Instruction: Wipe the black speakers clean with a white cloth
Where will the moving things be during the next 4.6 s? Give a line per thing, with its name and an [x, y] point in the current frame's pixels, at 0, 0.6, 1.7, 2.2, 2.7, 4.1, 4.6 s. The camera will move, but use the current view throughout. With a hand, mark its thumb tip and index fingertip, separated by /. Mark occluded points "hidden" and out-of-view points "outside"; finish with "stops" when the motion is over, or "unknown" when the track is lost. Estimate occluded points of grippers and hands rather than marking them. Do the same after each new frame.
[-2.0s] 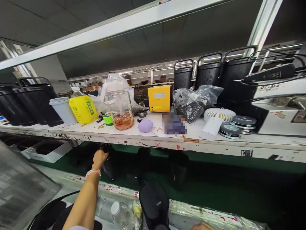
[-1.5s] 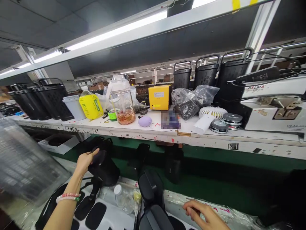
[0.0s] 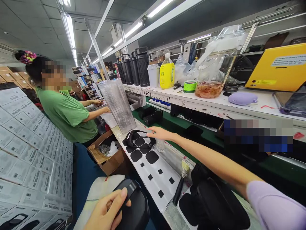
black speaker with handle: [132, 206] [182, 156] [179, 156] [182, 157] [182, 157] [170, 171] [169, 170]
black speaker with handle: [220, 203] [220, 203] [220, 203] [220, 203] [220, 203] [199, 197] [196, 198]
left hand: [131, 183]/[132, 205] [164, 168]/[162, 168] [165, 173]/[163, 167] [168, 195]/[167, 191] [168, 207]/[166, 205] [179, 151]/[175, 152] [171, 152]/[168, 144]
right hand: [148, 137]/[146, 134] [183, 124]/[185, 120] [180, 143]/[178, 136] [208, 127]/[208, 125] [251, 133]/[246, 133] [208, 172]/[203, 173] [216, 188]/[207, 181]

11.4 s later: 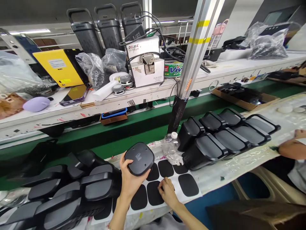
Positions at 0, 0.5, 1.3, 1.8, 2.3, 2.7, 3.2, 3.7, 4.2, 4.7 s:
black speaker with handle: [139, 160] [138, 159] [139, 159] [147, 173] [140, 176] [144, 177] stops
black pad with square cutout: [155, 192] [155, 192] [155, 194] [171, 174] [150, 171] [144, 175] [142, 176] stops
left hand: [146, 167]/[132, 161] [145, 167]/[131, 161] [145, 167]/[132, 161] [153, 184]/[139, 174] [150, 193]/[131, 173] [153, 197]/[126, 165] [153, 197]/[126, 165] unknown
right hand: [161, 188]/[158, 185] [158, 184]/[159, 182] [164, 201]/[158, 204] [180, 165]/[187, 172] [158, 163]/[165, 167] [151, 166]/[158, 169] [149, 168]/[157, 169] [148, 168]/[156, 171] [149, 168]/[156, 171] [147, 168]/[154, 172]

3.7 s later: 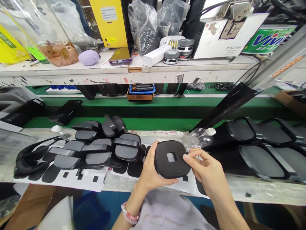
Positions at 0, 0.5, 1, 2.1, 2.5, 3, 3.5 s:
black speaker with handle: [171, 159] [171, 159] [171, 159] [170, 156] [168, 153] [187, 158] [216, 172]
black pad with square cutout: [172, 158] [172, 158] [171, 158] [170, 154] [168, 151] [145, 138] [148, 148]
right hand: [185, 154]/[189, 159] [184, 155]/[189, 160] [183, 154]/[188, 160] [169, 155]/[168, 139] [189, 148]/[180, 142] [227, 167]/[209, 162] outside

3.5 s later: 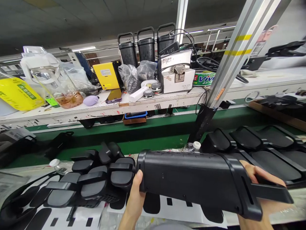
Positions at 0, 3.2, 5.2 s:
black speaker with handle: [194, 181] [193, 187] [197, 195]
left hand: [139, 168]/[148, 167] [141, 164]/[143, 157] unknown
right hand: [261, 163]/[261, 189] [257, 185]/[260, 197] [274, 171]/[244, 164]

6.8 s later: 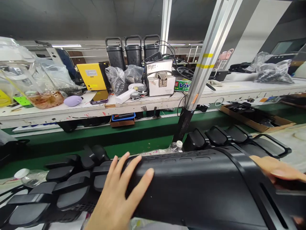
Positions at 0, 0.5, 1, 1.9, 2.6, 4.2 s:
black speaker with handle: [201, 190] [192, 187] [190, 185] [181, 182] [155, 175] [148, 182]
white cloth: hidden hidden hidden hidden [183, 169] [177, 173]
left hand: [155, 214]/[152, 172] [173, 202]/[167, 168] [178, 204]/[162, 162] [167, 201]/[161, 161] [155, 182]/[145, 147] [140, 162]/[136, 152]

